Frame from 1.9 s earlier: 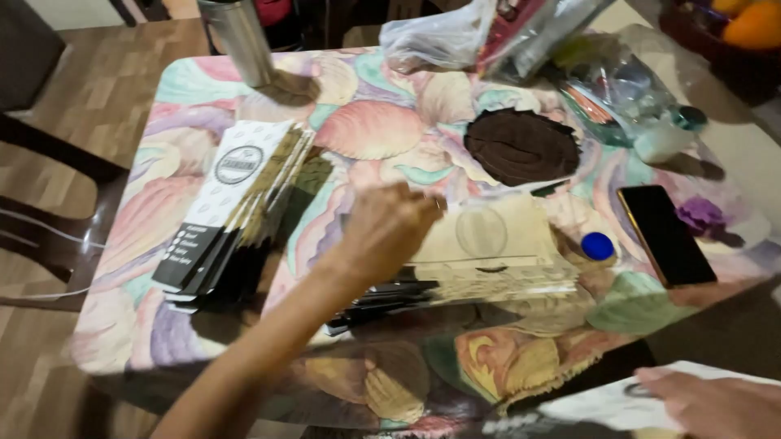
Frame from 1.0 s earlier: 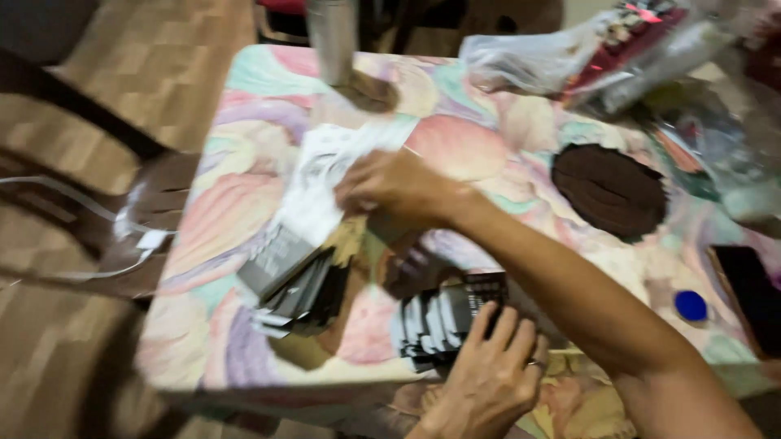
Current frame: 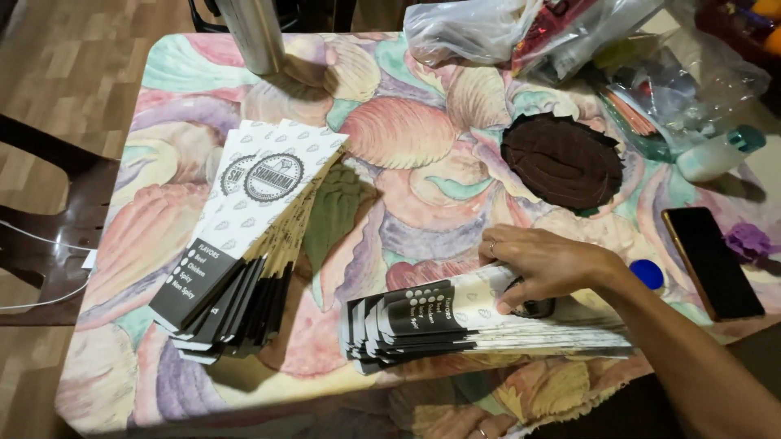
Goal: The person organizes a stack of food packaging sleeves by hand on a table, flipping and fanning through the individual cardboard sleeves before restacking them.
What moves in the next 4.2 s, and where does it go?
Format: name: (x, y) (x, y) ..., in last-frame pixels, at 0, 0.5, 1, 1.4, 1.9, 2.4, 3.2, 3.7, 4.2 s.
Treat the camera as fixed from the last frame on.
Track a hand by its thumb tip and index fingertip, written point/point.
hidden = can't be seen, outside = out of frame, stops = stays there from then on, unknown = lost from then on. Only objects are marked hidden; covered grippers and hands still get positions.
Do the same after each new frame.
stack of black-and-white shawarma sleeves: (482, 317) (505, 178) (518, 216) (498, 204) (520, 212) (529, 209) (510, 244) (472, 404) outside
left hand: (501, 422)/(515, 418) (533, 325)/(390, 196) (527, 312)/(470, 174) (488, 300)/(433, 160) (530, 306)/(457, 164) (521, 304)/(460, 162) (482, 260)/(477, 238) outside/(475, 421) outside
right hand: (495, 311)/(502, 274) (542, 263)/(581, 223) (466, 297)/(487, 234) (472, 325)/(478, 264) (529, 375)/outside (680, 259)/(712, 151) (501, 261)/(533, 246) outside/(511, 384) outside

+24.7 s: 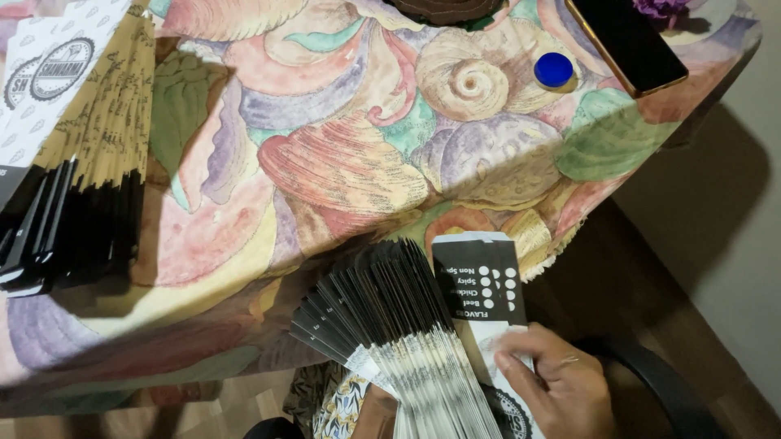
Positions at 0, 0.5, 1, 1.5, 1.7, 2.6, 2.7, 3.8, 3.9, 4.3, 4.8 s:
stack of black-and-white shawarma sleeves: (415, 360) (432, 371) (464, 350) (397, 283) (373, 244) (287, 244) (288, 227) (279, 248) (269, 250) (291, 247) (263, 255)
black-and-white shawarma sleeve: hidden hidden (469, 359) (398, 287) (377, 242) (348, 124) (348, 124) (348, 124) hidden hidden hidden
black-and-white shawarma sleeve: hidden hidden hidden hidden hidden (278, 237) (279, 216) (352, 147) (371, 156) (358, 140) hidden
black-and-white shawarma sleeve: hidden hidden hidden hidden hidden hidden hidden (282, 246) (273, 248) (305, 225) (379, 162)
right hand: (501, 360)/(494, 348) (478, 432)/(499, 334) (477, 371)/(465, 312) (407, 292)/(420, 231) (390, 251)/(396, 195) (336, 210)/(346, 181) (323, 236)/(342, 209) (388, 159)/(396, 163) (398, 153)/(414, 154) (330, 234)/(347, 228) (382, 170)/(403, 143)

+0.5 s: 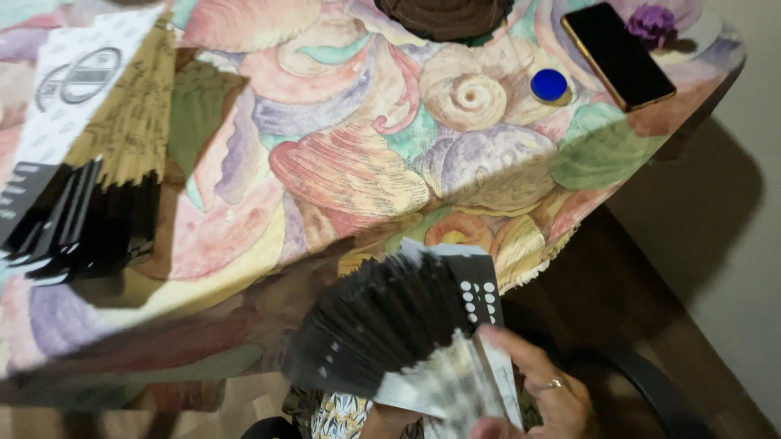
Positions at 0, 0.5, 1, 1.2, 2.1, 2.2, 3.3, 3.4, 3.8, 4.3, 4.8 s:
stack of black-and-white shawarma sleeves: (427, 366) (459, 347) (395, 280) (373, 242) (291, 243) (293, 226) (284, 246) (274, 248) (295, 245) (269, 253) (282, 252)
black-and-white shawarma sleeve: hidden (463, 354) (396, 282) (378, 239) (352, 131) (352, 131) (352, 131) hidden hidden hidden hidden
black-and-white shawarma sleeve: hidden hidden hidden hidden (284, 235) (286, 214) (355, 152) (373, 161) (361, 146) hidden hidden
black-and-white shawarma sleeve: hidden hidden hidden hidden hidden hidden (287, 244) (278, 246) (309, 225) (380, 167) (380, 167)
black-and-white shawarma sleeve: hidden hidden hidden hidden hidden hidden hidden hidden hidden (275, 254) (362, 186)
right hand: (470, 423)/(491, 331) (470, 365)/(460, 310) (405, 288)/(418, 232) (389, 250)/(396, 198) (339, 210)/(350, 183) (327, 234)/(346, 210) (389, 164)/(397, 169) (399, 159)/(414, 160) (333, 233)/(349, 227) (383, 174)/(403, 149) (377, 187)/(381, 187)

